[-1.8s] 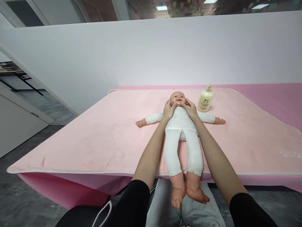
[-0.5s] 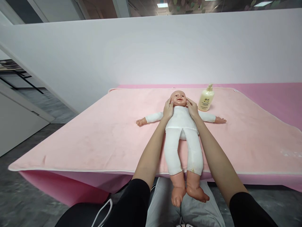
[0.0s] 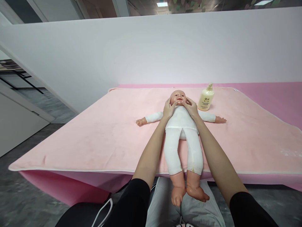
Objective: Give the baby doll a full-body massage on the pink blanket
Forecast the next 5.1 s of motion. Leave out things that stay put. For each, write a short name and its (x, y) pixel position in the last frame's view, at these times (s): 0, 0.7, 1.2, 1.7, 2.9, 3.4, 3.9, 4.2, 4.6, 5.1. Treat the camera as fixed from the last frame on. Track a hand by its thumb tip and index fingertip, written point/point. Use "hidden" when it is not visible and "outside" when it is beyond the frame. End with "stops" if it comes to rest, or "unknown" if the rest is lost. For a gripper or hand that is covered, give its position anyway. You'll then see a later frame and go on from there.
left hand: (177, 101)/(172, 97) (172, 100)/(171, 97) (172, 101)/(171, 97) (171, 100)/(171, 98) (196, 85)/(208, 83) (195, 85)/(207, 84) unknown
right hand: (182, 102)/(184, 96) (187, 100)/(185, 97) (187, 101)/(185, 97) (218, 59)/(210, 50) (210, 88)/(205, 82) (210, 88)/(207, 83) (211, 87)/(208, 82) (214, 88)/(215, 78) (211, 90)/(208, 83) (225, 87)/(231, 78)

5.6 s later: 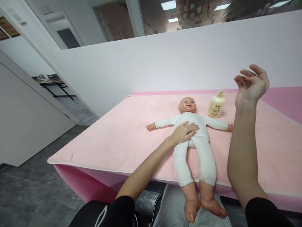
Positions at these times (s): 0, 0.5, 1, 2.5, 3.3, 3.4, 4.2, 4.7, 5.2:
left hand: (196, 132)/(200, 130) (184, 123)/(184, 116) (179, 121)/(182, 116) (180, 120)/(178, 116) (177, 122)/(178, 118) (177, 122)/(178, 118) (189, 126)/(190, 118) (178, 120)/(182, 117) (179, 121)/(182, 117)
right hand: (243, 81)/(248, 67) (191, 127)/(184, 128) (184, 129)/(180, 123) (197, 120)/(194, 116) (190, 123)/(190, 115) (191, 122)/(193, 115) (199, 119)/(197, 115) (186, 130)/(181, 131) (187, 126)/(183, 122)

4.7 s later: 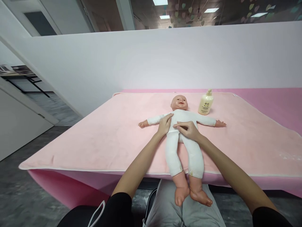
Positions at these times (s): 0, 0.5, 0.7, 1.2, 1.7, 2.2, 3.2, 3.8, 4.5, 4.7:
left hand: (170, 118)/(174, 114) (171, 118)/(174, 115) (171, 118)/(174, 115) (185, 126)/(189, 122) (177, 119)/(174, 112) (170, 118)/(173, 112) (177, 121)/(181, 117) (186, 124)/(187, 119) (169, 120)/(174, 114) (173, 121)/(180, 115)
right hand: (178, 126)/(173, 127) (179, 123)/(176, 119) (183, 120)/(182, 114) (186, 118)/(185, 112) (186, 118)/(185, 112) (180, 125)/(174, 125) (185, 117)/(188, 111) (188, 117)/(187, 112) (179, 122)/(175, 118) (184, 118)/(185, 111)

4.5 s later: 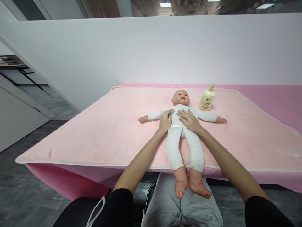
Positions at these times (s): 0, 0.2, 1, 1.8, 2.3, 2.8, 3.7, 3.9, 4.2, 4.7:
left hand: (169, 115)/(174, 110) (174, 116)/(181, 111) (177, 114)/(174, 108) (159, 112)/(156, 111) (155, 111)/(156, 109) (169, 113)/(169, 114) (161, 105)/(157, 103) (162, 107)/(158, 102) (167, 113)/(166, 104) (167, 115)/(171, 105)
right hand: (180, 118)/(176, 114) (185, 114)/(185, 107) (179, 118)/(176, 112) (204, 112)/(208, 114) (212, 110)/(211, 109) (201, 115)/(201, 114) (209, 110)/(206, 112) unknown

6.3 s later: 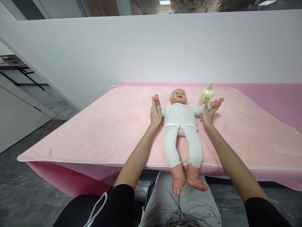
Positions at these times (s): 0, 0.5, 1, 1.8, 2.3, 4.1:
left hand: (161, 108)/(155, 98) (170, 111)/(175, 105) (167, 111)/(171, 102) (154, 108)/(141, 103) (168, 111)/(175, 104) (166, 112)/(173, 105)
right hand: (206, 105)/(217, 101) (192, 112)/(189, 102) (193, 112)/(192, 101) (207, 109)/(215, 103) (191, 114)/(185, 105) (193, 114)/(187, 104)

